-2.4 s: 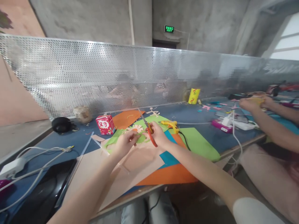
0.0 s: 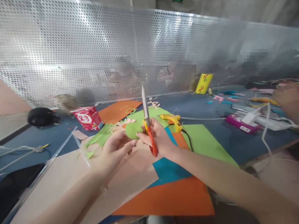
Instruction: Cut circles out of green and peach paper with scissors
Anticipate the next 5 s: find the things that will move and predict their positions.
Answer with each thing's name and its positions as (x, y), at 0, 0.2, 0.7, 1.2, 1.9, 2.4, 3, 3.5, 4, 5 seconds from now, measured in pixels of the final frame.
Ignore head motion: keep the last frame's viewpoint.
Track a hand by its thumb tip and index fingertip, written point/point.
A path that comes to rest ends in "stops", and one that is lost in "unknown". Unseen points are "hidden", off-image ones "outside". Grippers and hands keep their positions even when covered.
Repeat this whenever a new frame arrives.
red and yellow handled scissors: (148, 124) (144, 130) (147, 132) (145, 140) (146, 140) (146, 139) (146, 140) (146, 140) stops
green paper circle: (134, 131) (135, 132) (133, 139) (115, 134) (115, 135) (116, 135) (117, 135) (116, 136) (115, 135) (112, 134)
left hand: (137, 138)/(134, 138) (131, 135)/(130, 139) (131, 139)/(129, 141) (112, 133)/(108, 142) (114, 132)/(110, 141) (115, 133)/(110, 141) (115, 133)/(110, 140) (114, 133)/(110, 140) (111, 132)/(107, 142) (110, 129)/(104, 139)
right hand: (134, 136)/(145, 128) (131, 143)/(142, 132) (132, 146)/(144, 134) (135, 157)/(144, 144) (134, 154)/(146, 146) (134, 153)/(144, 147) (135, 150)/(145, 146) (137, 138)/(145, 144) (137, 134)/(147, 145) (134, 152)/(148, 146)

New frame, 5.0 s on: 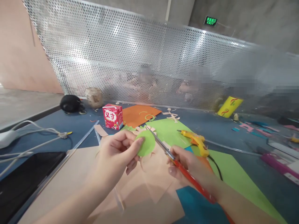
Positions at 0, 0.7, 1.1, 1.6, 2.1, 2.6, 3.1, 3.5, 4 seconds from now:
green paper circle: (145, 142) (140, 142) (145, 144) (146, 140) (144, 136) (143, 133) (144, 135) (142, 135) (143, 133)
left hand: (146, 136)/(135, 146) (137, 132)/(133, 144) (141, 138)/(136, 148) (145, 139)/(140, 136) (143, 136)/(139, 146) (139, 132)/(137, 140) (140, 134)/(137, 142) (136, 130)/(135, 138) (143, 135)/(140, 142)

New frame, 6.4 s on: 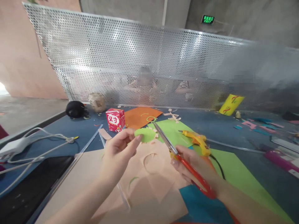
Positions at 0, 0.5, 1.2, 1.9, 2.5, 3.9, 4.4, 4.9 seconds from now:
red and yellow handled scissors: (176, 153) (173, 154) (176, 161) (178, 161) (178, 162) (175, 160) (174, 161) (174, 157)
green paper circle: (145, 135) (143, 133) (145, 140) (147, 142) (147, 142) (146, 141) (146, 141) (145, 137)
left hand: (141, 134)/(138, 139) (149, 138)/(146, 137) (151, 143)/(153, 151) (153, 146)/(154, 154) (152, 146)/(155, 153) (150, 143)/(151, 152) (150, 145)/(151, 155) (147, 140)/(147, 149)
right hand: (164, 161)/(177, 162) (162, 163)/(174, 163) (167, 168)/(176, 171) (167, 171)/(175, 171) (168, 171)/(175, 171) (166, 171)/(176, 172) (165, 170)/(178, 172) (163, 166)/(175, 167)

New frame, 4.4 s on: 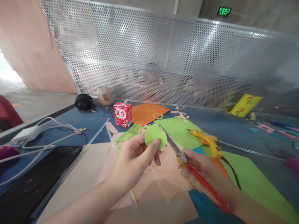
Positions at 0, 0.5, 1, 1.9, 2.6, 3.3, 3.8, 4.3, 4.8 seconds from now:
left hand: (160, 141)/(161, 152) (156, 136)/(156, 145) (157, 137)/(156, 150) (160, 139)/(160, 153) (159, 138)/(160, 153) (159, 138)/(160, 152) (157, 135)/(155, 150) (158, 137)/(154, 155) (154, 132)/(151, 149)
right hand: (174, 169)/(188, 172) (172, 165)/(185, 167) (175, 166)/(182, 168) (176, 169)/(180, 168) (175, 169)/(180, 168) (175, 169)/(181, 169) (175, 166)/(185, 168) (174, 165)/(185, 167) (173, 163)/(187, 166)

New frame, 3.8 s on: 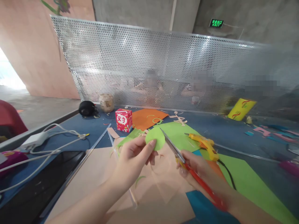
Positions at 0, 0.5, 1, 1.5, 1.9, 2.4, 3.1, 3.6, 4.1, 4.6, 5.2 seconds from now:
green paper circle: (155, 139) (157, 140) (155, 138) (157, 142) (156, 142) (154, 138) (158, 140) (161, 143) (157, 141) (158, 143) (158, 144)
left hand: (155, 139)/(154, 153) (156, 141)/(153, 157) (153, 136)/(151, 152) (153, 141)/(149, 158) (152, 139)/(148, 157) (149, 136)/(149, 149) (151, 138)/(152, 149) (155, 139)/(153, 153) (152, 134)/(151, 149) (153, 136)/(153, 149) (153, 136)/(152, 150)

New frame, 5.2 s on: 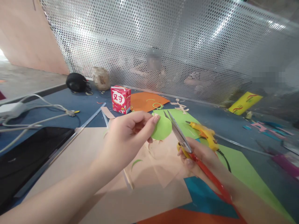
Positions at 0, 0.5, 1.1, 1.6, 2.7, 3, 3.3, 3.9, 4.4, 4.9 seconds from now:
green paper circle: (161, 127) (161, 126) (158, 120) (160, 120) (164, 120) (162, 119) (160, 117) (159, 119) (161, 121) (161, 122)
left hand: (156, 118)/(153, 133) (157, 117)/(153, 134) (154, 113)/(155, 122) (158, 118)/(151, 120) (160, 118)/(150, 121) (157, 115)/(150, 120) (154, 114)/(149, 118) (152, 116)/(149, 119) (156, 119)/(152, 121) (155, 119)/(152, 122)
right hand: (177, 156)/(181, 155) (177, 156)/(183, 157) (178, 153)/(183, 155) (181, 150)/(181, 155) (182, 151)/(183, 156) (183, 151)/(185, 158) (181, 152)/(187, 160) (176, 155)/(185, 157) (176, 153)/(184, 157) (177, 152)/(186, 157)

